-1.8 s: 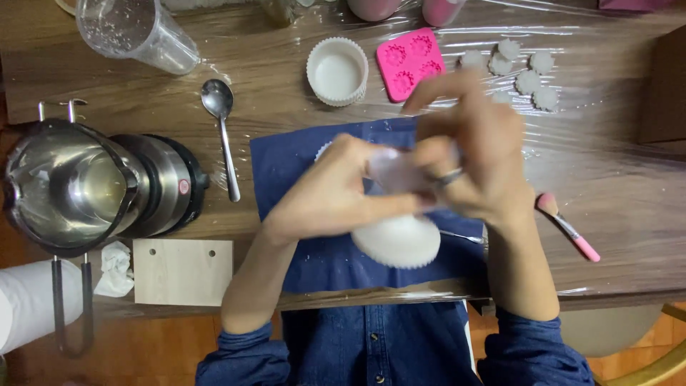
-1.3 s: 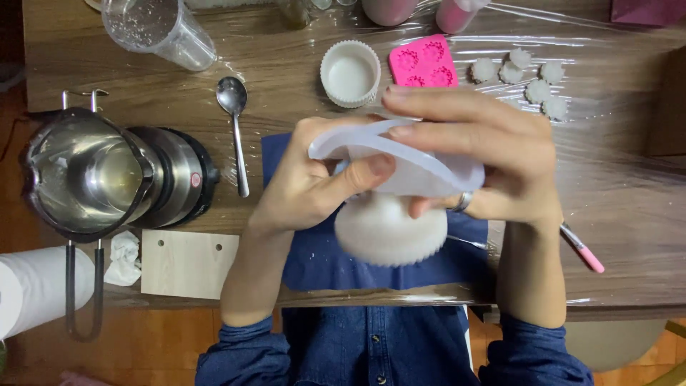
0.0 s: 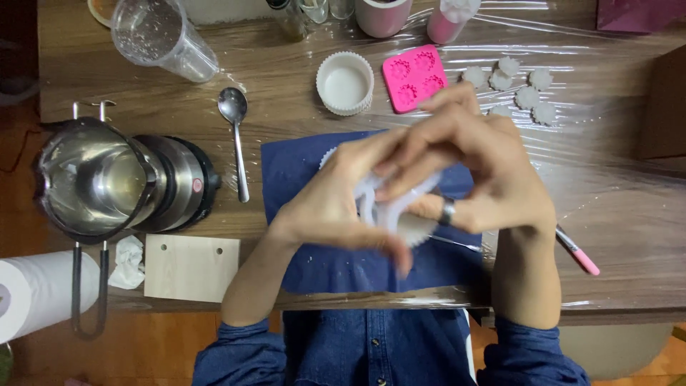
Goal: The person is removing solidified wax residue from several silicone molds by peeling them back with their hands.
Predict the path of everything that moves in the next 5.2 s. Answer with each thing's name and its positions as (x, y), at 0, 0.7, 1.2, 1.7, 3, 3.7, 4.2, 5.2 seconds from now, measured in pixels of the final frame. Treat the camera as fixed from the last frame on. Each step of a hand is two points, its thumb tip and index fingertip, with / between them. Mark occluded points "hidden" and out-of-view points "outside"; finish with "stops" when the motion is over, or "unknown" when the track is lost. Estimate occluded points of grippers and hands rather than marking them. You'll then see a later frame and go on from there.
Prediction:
translucent silicone mold with white fluted wax cast: (394, 206) (369, 174) (360, 177) (364, 180) (355, 189) (387, 142) (379, 166) (389, 195)
left hand: (403, 273)/(426, 153) (414, 232)/(399, 142) (388, 170)/(396, 162) (374, 164)/(387, 174) (358, 126)/(357, 162) (415, 177)/(385, 146) (332, 177)/(344, 156) (352, 207)/(362, 201)
right hand: (406, 205)/(405, 165) (412, 159)/(443, 82) (362, 215)/(355, 145) (387, 198)/(393, 191) (372, 202)/(352, 189) (380, 163)/(395, 130) (475, 137)/(441, 91) (439, 211)/(438, 132)

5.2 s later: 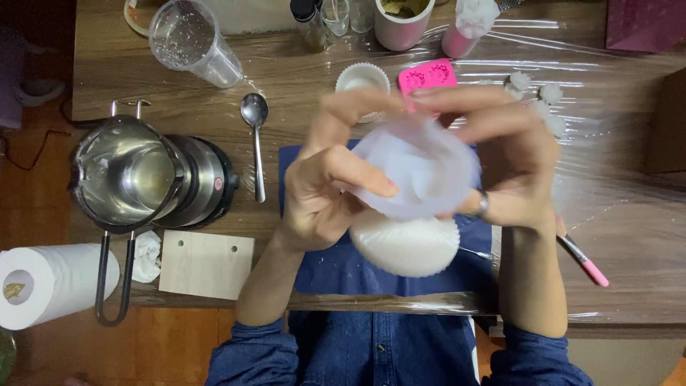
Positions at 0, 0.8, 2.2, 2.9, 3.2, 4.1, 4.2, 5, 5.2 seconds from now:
translucent silicone mold with white fluted wax cast: (411, 193) (416, 195) (410, 228) (418, 230) (409, 251) (393, 240) (382, 245) (373, 248) (381, 248)
left hand: (378, 201)/(387, 197) (387, 197)/(389, 173) (405, 278)/(409, 273) (385, 207)/(415, 224) (376, 228)/(405, 211) (369, 243)/(369, 192) (355, 255)/(350, 204) (360, 253)/(361, 205) (375, 246)/(371, 194)
right hand: (455, 211)/(456, 138) (468, 201)/(463, 140) (447, 240)/(429, 188) (465, 242)/(429, 193) (460, 247)/(424, 224) (425, 190)/(404, 198) (407, 199)/(388, 206) (370, 217)/(365, 198) (376, 206)/(368, 195)

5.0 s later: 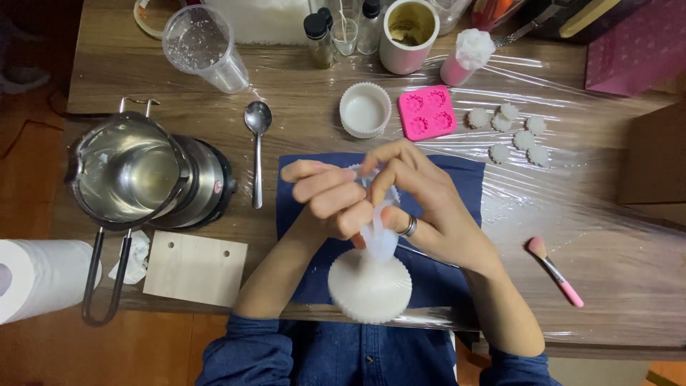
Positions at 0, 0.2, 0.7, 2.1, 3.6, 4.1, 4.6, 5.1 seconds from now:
translucent silicone mold with white fluted wax cast: (376, 252) (384, 253) (429, 226) (440, 227) (443, 251) (437, 227) (429, 208) (424, 199)
left hand: (362, 257)/(364, 211) (378, 251)/(375, 201) (392, 207)/(397, 134) (430, 218)/(422, 208) (423, 194)/(432, 209) (419, 167)/(426, 182) (420, 161)/(419, 157) (446, 225)/(451, 163)
right hand: (380, 221)/(371, 204) (384, 211)/(373, 201) (444, 194)/(443, 175) (472, 230)/(484, 222) (513, 232)/(481, 224) (508, 205)/(477, 202) (466, 197)/(452, 185) (439, 205)/(426, 178)

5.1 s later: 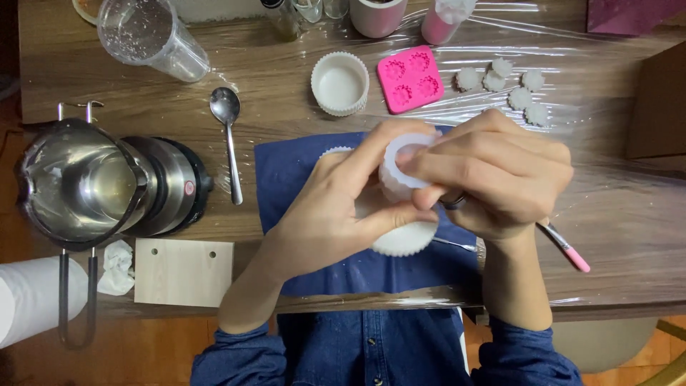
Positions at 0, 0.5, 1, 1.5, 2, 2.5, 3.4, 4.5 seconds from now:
translucent silicone mold with white fluted wax cast: (404, 188) (410, 200) (380, 180) (407, 219) (415, 222) (397, 187) (331, 194) (374, 262)
left hand: (433, 214)/(433, 142) (434, 219)/(432, 169) (405, 185)/(393, 158) (441, 238)/(442, 185) (438, 207)/(448, 157) (393, 185)/(444, 122) (291, 203)/(308, 158) (379, 237)/(385, 238)
right hand: (418, 197)/(405, 164) (384, 186)/(399, 172) (405, 191)/(392, 161) (425, 208)/(402, 201) (423, 190)/(449, 170) (559, 205)/(558, 91) (355, 266)/(369, 211) (358, 230)/(354, 212)

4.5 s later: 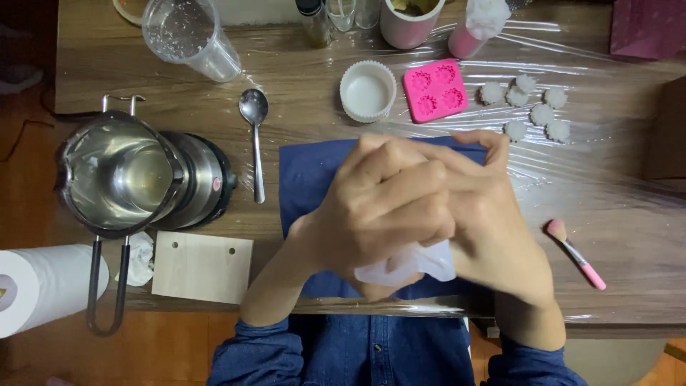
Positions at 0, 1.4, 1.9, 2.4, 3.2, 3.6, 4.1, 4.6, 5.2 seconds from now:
translucent silicone mold with white fluted wax cast: (413, 257) (454, 131) (401, 130) (444, 189) (389, 188) (383, 212) (383, 237) (385, 252) (416, 279)
left hand: (427, 231)/(427, 234) (393, 116)/(432, 108) (371, 138)/(368, 47) (438, 249)/(434, 128) (335, 243)/(365, 139) (340, 279)/(348, 189) (332, 301)/(356, 217) (346, 307)/(368, 223) (382, 326)/(423, 249)
right hand: (396, 227)/(388, 210) (414, 189)/(437, 49) (524, 247)/(536, 63) (436, 244)/(488, 156) (404, 228)/(443, 168) (414, 232)/(429, 194) (424, 257)/(429, 218) (423, 270)/(477, 184) (443, 276)/(464, 241)

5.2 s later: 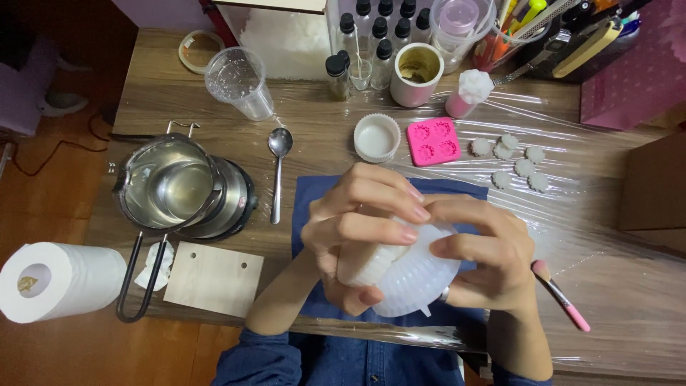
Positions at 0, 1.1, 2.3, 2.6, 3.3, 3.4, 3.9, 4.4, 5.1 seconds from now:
translucent silicone mold with white fluted wax cast: (405, 270) (383, 248) (375, 276) (362, 270) (413, 185) (413, 186) (392, 185) (415, 185) (400, 207)
left hand: (376, 291)/(410, 240) (336, 286)/(355, 227) (319, 329)/(340, 270) (322, 333)/(328, 286) (396, 212)/(401, 126) (394, 216)/(399, 129) (369, 214)/(374, 128) (375, 186)/(391, 100) (398, 198)/(395, 188)
right hand: (428, 278)/(445, 249) (417, 265)/(429, 249) (430, 291)/(412, 276) (418, 285)/(403, 246) (438, 207)/(449, 206) (437, 207)/(447, 208) (436, 202)/(435, 194) (451, 189)/(450, 188) (408, 208)/(417, 201)

